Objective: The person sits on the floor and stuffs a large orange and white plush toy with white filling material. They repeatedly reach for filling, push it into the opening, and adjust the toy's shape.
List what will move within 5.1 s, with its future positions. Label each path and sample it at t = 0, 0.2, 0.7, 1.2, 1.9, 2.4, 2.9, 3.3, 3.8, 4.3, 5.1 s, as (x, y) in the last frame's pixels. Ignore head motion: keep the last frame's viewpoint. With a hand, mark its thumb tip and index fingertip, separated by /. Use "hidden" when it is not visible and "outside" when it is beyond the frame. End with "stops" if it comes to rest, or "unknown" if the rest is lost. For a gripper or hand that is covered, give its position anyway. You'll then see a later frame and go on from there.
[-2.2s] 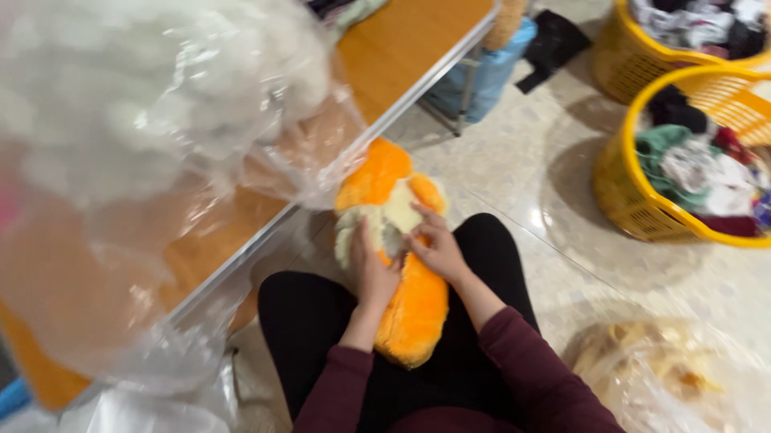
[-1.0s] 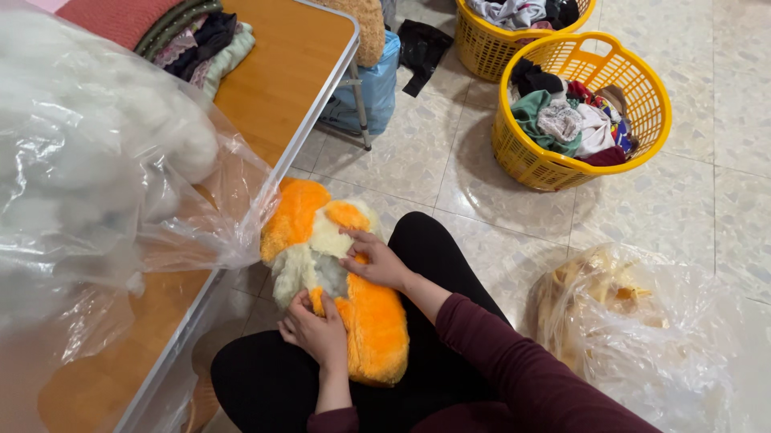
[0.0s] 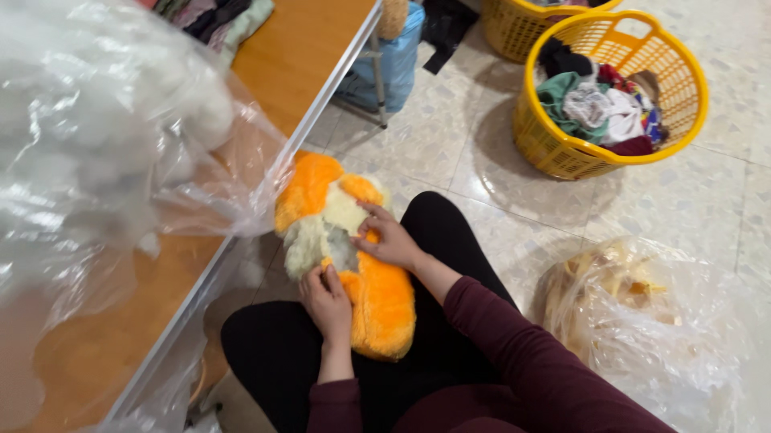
left hand: (331, 267)/(326, 270) (333, 267)/(328, 269) (332, 264)/(327, 266) (324, 265)/(323, 265) (333, 262)/(333, 265) (359, 258)/(321, 242) (334, 260)/(320, 243) (332, 274)/(324, 257) (337, 272)/(330, 253) (338, 279)/(346, 261) (336, 279)/(345, 261)
right hand: (354, 242)/(363, 237) (354, 244)/(364, 236) (355, 248)/(364, 236) (357, 250)/(361, 237) (353, 261)/(373, 221) (370, 251)/(378, 215) (367, 262)/(369, 221) (365, 273)/(368, 223) (372, 259)/(370, 229) (361, 284)/(357, 255) (345, 218)/(331, 200)

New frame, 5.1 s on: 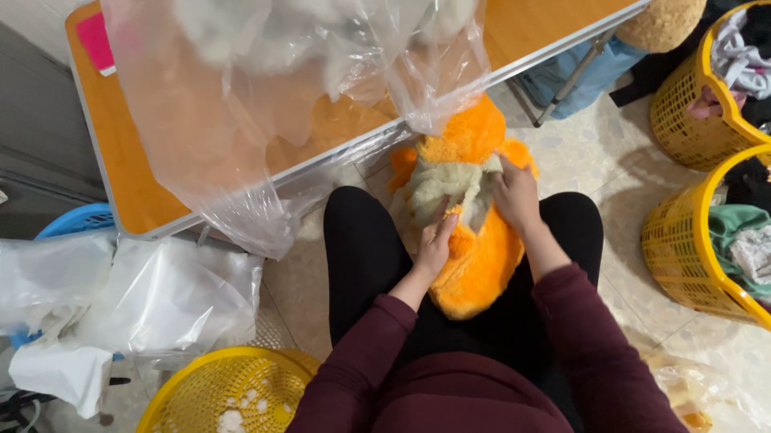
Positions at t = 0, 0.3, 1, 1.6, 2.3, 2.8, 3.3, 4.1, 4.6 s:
handful of white filling: hidden hidden hidden hidden (341, 100) (361, 103) (462, 194) hidden hidden
left hand: (452, 218)/(462, 211) (454, 219)/(457, 204) (442, 209)/(449, 203) (448, 213)/(447, 198) (355, 108)/(350, 110) (374, 131)/(367, 132) (476, 208)/(459, 208) (469, 215)/(476, 206) (452, 207)/(431, 155)
right hand: (493, 175)/(491, 152) (497, 198)/(503, 168) (489, 206)/(509, 174) (486, 213)/(505, 177) (495, 206)/(494, 185) (490, 204)/(487, 185) (494, 206)/(490, 191) (496, 206)/(487, 203) (496, 206)/(486, 204)

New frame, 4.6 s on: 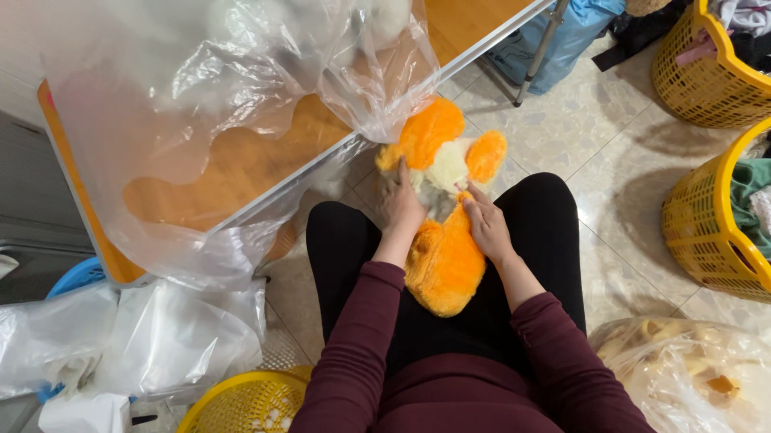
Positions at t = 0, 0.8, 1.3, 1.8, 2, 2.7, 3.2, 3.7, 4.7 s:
left hand: (429, 206)/(398, 158) (427, 206)/(411, 181) (402, 202)/(398, 190) (400, 195)/(397, 183) (398, 197)/(396, 183) (398, 207)/(396, 196) (424, 215)/(403, 198) (423, 214)/(418, 210) (441, 234)/(423, 202)
right hand: (468, 201)/(459, 199) (467, 201)/(458, 194) (459, 209)/(451, 202) (460, 210)/(453, 203) (458, 214)/(451, 209) (456, 212)/(449, 210) (466, 200)/(458, 189) (451, 218)/(466, 187) (462, 217)/(477, 187)

